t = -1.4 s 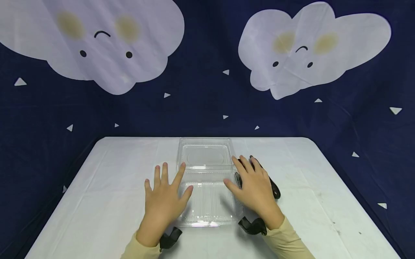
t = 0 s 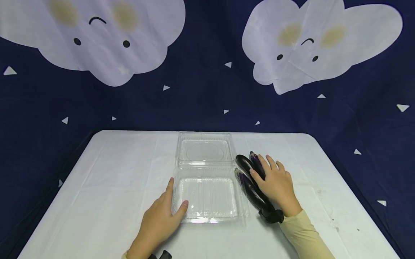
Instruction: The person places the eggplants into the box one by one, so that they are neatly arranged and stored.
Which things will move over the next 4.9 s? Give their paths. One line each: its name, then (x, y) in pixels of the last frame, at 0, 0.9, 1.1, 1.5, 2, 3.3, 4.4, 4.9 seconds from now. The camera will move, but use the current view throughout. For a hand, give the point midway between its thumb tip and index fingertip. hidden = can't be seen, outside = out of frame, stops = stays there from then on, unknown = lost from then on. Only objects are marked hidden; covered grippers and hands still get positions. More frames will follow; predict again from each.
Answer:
slender purple eggplant: (259, 168) (259, 168) (259, 168) (263, 166) (262, 164) (240, 149) (216, 160) (212, 170)
left hand: (180, 190) (183, 195) (184, 196) (184, 197) (184, 197) stops
right hand: (256, 163) (256, 167) (258, 165) (259, 166) (259, 165) (238, 151) (214, 161) (210, 172)

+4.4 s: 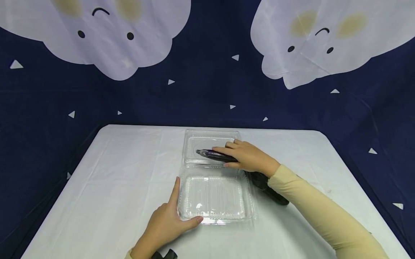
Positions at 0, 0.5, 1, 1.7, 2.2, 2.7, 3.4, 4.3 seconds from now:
slender purple eggplant: (222, 157) (216, 168) (215, 176) (214, 182) (213, 183) (214, 180) stops
right hand: (219, 159) (214, 169) (213, 177) (212, 180) (210, 182) (211, 180) (224, 170) (266, 163)

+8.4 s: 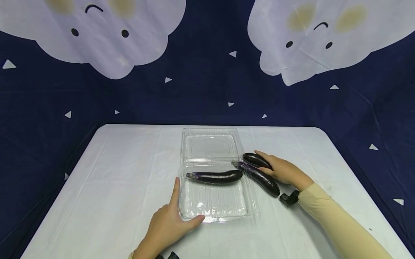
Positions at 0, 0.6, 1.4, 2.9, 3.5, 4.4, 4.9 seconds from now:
curved dark purple eggplant: (263, 163) (273, 163) (251, 163) (216, 183) (216, 188) (212, 190) (212, 190)
right hand: (258, 160) (268, 161) (244, 160) (210, 183) (207, 189) (204, 192) (206, 192)

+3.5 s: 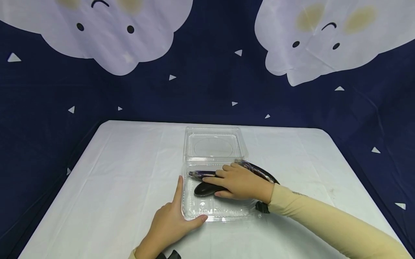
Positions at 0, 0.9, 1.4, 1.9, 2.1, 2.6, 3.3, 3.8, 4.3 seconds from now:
right hand: (210, 188) (207, 191) (208, 192) (219, 183) (235, 171) (256, 169) (259, 176) (261, 175) (257, 173)

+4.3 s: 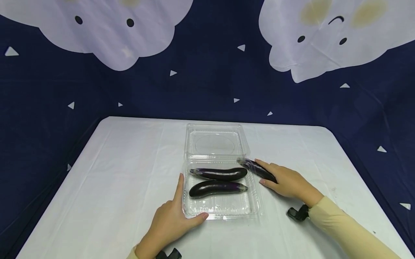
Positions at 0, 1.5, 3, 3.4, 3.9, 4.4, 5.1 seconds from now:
thick purple eggplant: (261, 171) (252, 166) (219, 200) stops
right hand: (259, 171) (252, 167) (217, 202) stops

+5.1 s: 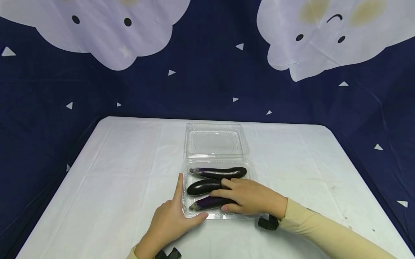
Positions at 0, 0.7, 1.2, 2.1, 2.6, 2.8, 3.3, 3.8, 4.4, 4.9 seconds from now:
left hand: (194, 193) (194, 192) (194, 192) (192, 193) (186, 181) (186, 176) (190, 163) (188, 152) (189, 141) (190, 135)
right hand: (216, 204) (219, 204) (231, 199) (253, 183) (252, 171) (250, 166) (247, 157) (249, 149) (245, 144) (244, 139)

